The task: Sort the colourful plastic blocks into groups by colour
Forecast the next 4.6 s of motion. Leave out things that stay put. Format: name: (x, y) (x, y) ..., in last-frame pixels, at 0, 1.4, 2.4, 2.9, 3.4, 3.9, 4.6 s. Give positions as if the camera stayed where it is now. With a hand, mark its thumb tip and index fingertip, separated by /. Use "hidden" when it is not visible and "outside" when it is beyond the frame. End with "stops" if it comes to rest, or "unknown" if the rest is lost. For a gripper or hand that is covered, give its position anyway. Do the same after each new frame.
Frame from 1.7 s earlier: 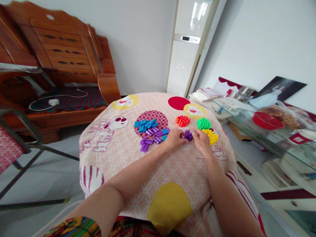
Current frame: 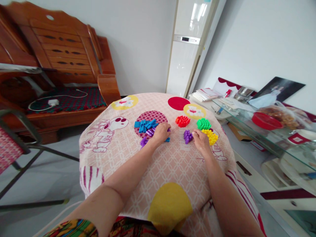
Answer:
purple block: (168, 129) (184, 132) (184, 132) (184, 132) hidden hidden hidden
purple block: hidden hidden (161, 130) (171, 127) (182, 132) (184, 132) hidden
left hand: (170, 132)/(172, 129) (171, 127)/(175, 125) (156, 130)/(161, 128) (170, 129)/(173, 127) (181, 139)/(183, 133) (172, 132)/(174, 130) (178, 139)/(179, 137)

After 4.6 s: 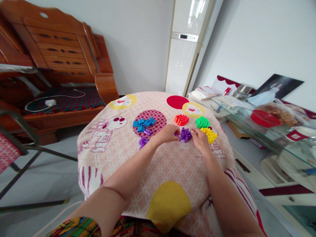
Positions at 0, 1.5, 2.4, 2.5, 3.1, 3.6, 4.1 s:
purple block: (148, 132) (149, 131) (179, 129) (179, 129) (181, 131) hidden hidden
purple block: (156, 140) (156, 140) hidden hidden (155, 140) (162, 130) (178, 133)
left hand: (177, 138)/(178, 136) (144, 133)/(150, 131) (177, 132)/(180, 130) (178, 133)/(181, 130) (158, 141)/(160, 138) (161, 134)/(163, 133) (176, 137)/(180, 131)

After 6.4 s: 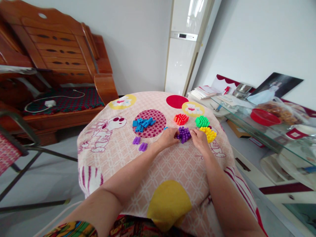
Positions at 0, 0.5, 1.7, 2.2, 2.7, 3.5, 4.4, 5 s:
purple block: (137, 140) (137, 140) (140, 142) (173, 132) (177, 130) (178, 131) hidden hidden
blue block: (166, 128) (166, 128) (166, 128) (166, 128) (166, 128) (166, 128) (166, 128) (169, 135)
left hand: (178, 140)/(178, 137) (180, 142)/(180, 135) (141, 141)/(141, 140) (172, 130)/(174, 129) (175, 129)/(179, 127) (148, 144)/(150, 142) (164, 126)/(165, 123) (172, 139)/(174, 133)
right hand: (191, 131)/(189, 135) (191, 131)/(188, 134) (191, 131)/(189, 136) (191, 131)/(189, 135) (191, 131)/(189, 136) (191, 131)/(190, 136) (194, 129)/(191, 131) (174, 144)/(171, 146)

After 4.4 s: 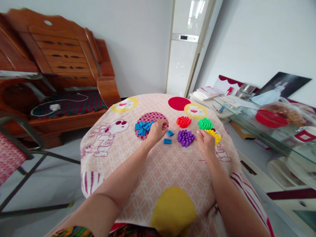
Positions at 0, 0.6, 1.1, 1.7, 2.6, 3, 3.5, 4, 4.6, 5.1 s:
blue block: (170, 133) (172, 138) (157, 137) hidden hidden hidden hidden hidden hidden hidden
pile of blue blocks: (144, 128) (144, 128) (149, 126) (148, 137) (150, 140) stops
left hand: (166, 129)/(168, 126) (175, 142)/(177, 136) (152, 123)/(152, 120) (148, 126)/(152, 125) (189, 156)/(192, 158) (173, 136)/(176, 136) (137, 129)/(137, 131) (143, 131)/(143, 131) (140, 144)/(144, 137) (137, 146)/(142, 134)
right hand: (198, 132)/(194, 134) (177, 148)/(174, 150) (175, 150)/(173, 153) (174, 150)/(172, 153) (199, 133)/(196, 139) stops

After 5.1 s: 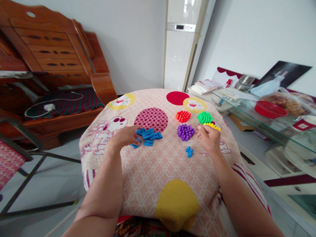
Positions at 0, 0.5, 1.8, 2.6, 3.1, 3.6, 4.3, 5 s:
blue block: (135, 144) (142, 133) (184, 155) (181, 156) (183, 156) (186, 157) stops
left hand: (137, 143)/(141, 130) (151, 137)/(149, 132) (188, 164)/(183, 154) (184, 159)/(180, 154) (182, 163)/(184, 155) (190, 164)/(184, 156) (190, 164)/(185, 155) (153, 139)/(154, 134)
right hand: (199, 126)/(198, 133) (197, 126)/(197, 133) (195, 130)/(197, 139) (195, 131)/(198, 139) (194, 132)/(196, 140) (189, 138)/(192, 144) stops

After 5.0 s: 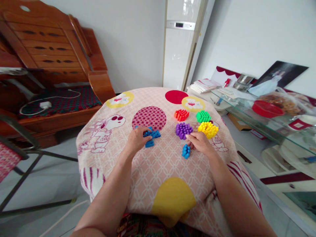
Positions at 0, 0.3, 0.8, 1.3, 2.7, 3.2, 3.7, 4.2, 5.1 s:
blue block: (146, 134) (152, 133) (181, 147) (182, 148) (183, 148) (183, 148) hidden hidden hidden
blue block: hidden hidden (149, 131) (149, 131) (178, 154) (176, 154) (180, 154) stops
left hand: (151, 137)/(152, 132) (158, 133)/(161, 129) (180, 151)/(184, 143) (179, 152)/(184, 145) (181, 156)/(179, 151) (175, 163)/(178, 151) (178, 161)/(180, 151) (183, 161)/(179, 154) (137, 129)/(139, 124)

